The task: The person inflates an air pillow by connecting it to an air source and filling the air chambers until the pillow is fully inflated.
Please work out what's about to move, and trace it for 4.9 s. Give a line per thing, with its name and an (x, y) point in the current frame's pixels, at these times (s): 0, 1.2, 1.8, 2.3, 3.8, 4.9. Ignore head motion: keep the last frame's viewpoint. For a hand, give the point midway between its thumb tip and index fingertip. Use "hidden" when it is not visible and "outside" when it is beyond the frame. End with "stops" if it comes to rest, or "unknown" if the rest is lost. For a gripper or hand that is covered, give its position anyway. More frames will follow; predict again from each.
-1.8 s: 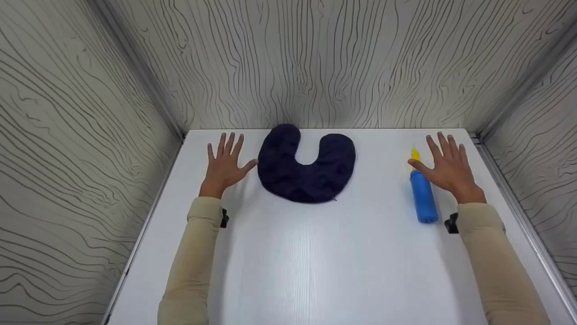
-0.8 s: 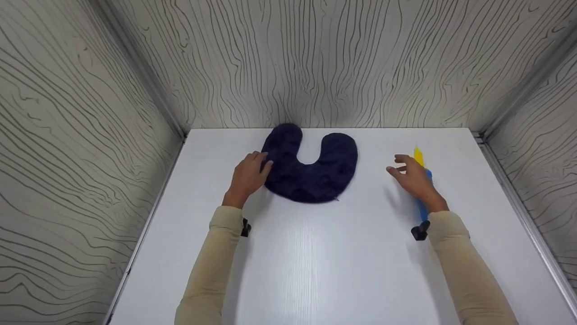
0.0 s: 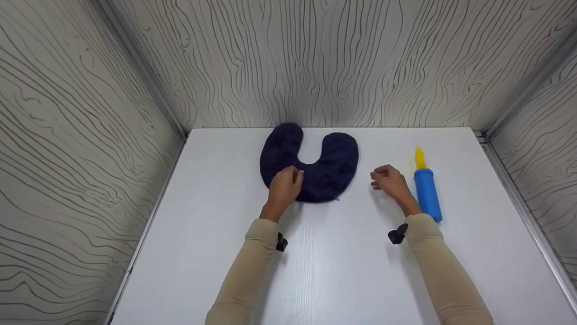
left hand: (309, 183) (343, 209) (343, 208) (338, 204) stops
right hand: (379, 180) (359, 186) (353, 190) (353, 191) (348, 192) (347, 190)

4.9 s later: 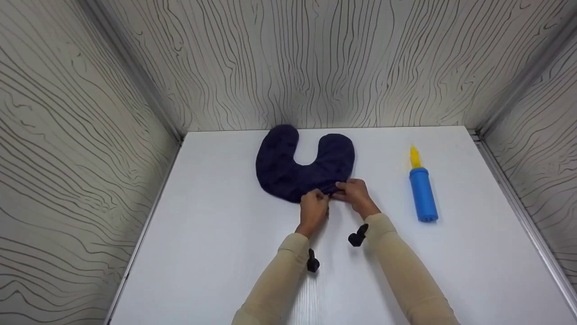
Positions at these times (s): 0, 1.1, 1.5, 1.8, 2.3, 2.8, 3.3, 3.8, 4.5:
left hand: (334, 206) (326, 207) (326, 206) (327, 205) (329, 204) (327, 205) (326, 206) (319, 206) (314, 206)

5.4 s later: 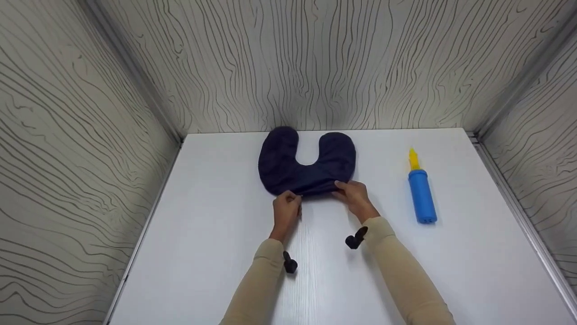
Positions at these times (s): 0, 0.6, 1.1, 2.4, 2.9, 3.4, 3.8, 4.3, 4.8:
left hand: (307, 207) (303, 207) (301, 206) (293, 204) (289, 203) (291, 205) (292, 205) (295, 205) (296, 204)
right hand: (344, 192) (345, 191) (346, 191) (351, 190) (355, 188) (357, 187) (356, 185) (349, 189) (338, 191)

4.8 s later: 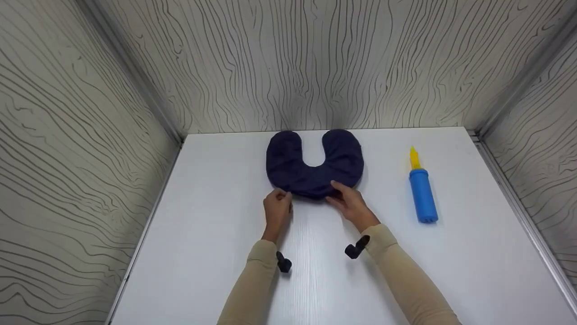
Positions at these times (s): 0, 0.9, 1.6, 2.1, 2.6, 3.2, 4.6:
left hand: (297, 204) (294, 204) (291, 203) stops

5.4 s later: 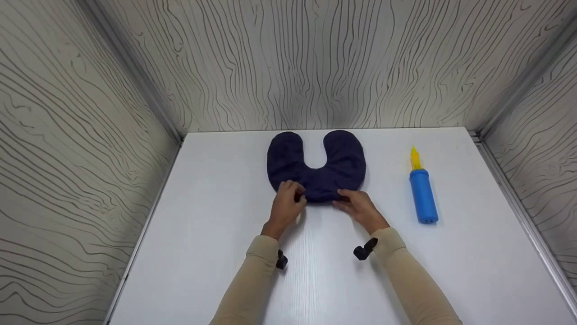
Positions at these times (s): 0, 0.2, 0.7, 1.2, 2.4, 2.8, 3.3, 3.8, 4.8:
navy U-shaped inflatable neck pillow: (316, 180) (316, 180) (316, 180) (312, 182) (306, 190) stops
left hand: (311, 201) (320, 203) (322, 204) (321, 209) (335, 217) (335, 214) (331, 203) (325, 197) (307, 194)
right hand: (345, 199) (346, 199) (345, 202) (345, 202) (337, 188) (336, 189) (339, 189) (339, 192) (344, 196)

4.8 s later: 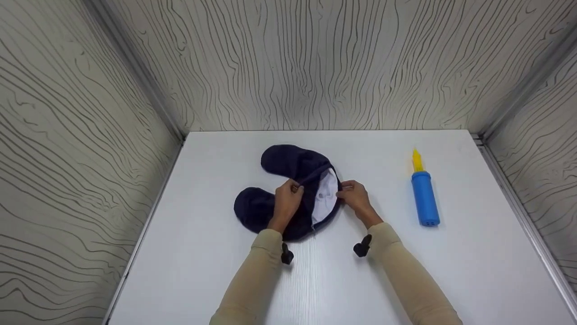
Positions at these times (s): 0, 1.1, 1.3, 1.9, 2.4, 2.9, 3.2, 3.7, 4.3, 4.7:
left hand: (308, 195) (308, 197) (309, 197) (327, 204) (331, 202) stops
right hand: (345, 197) (347, 193) (340, 196) (334, 202) (334, 202) (334, 201) (333, 199) stops

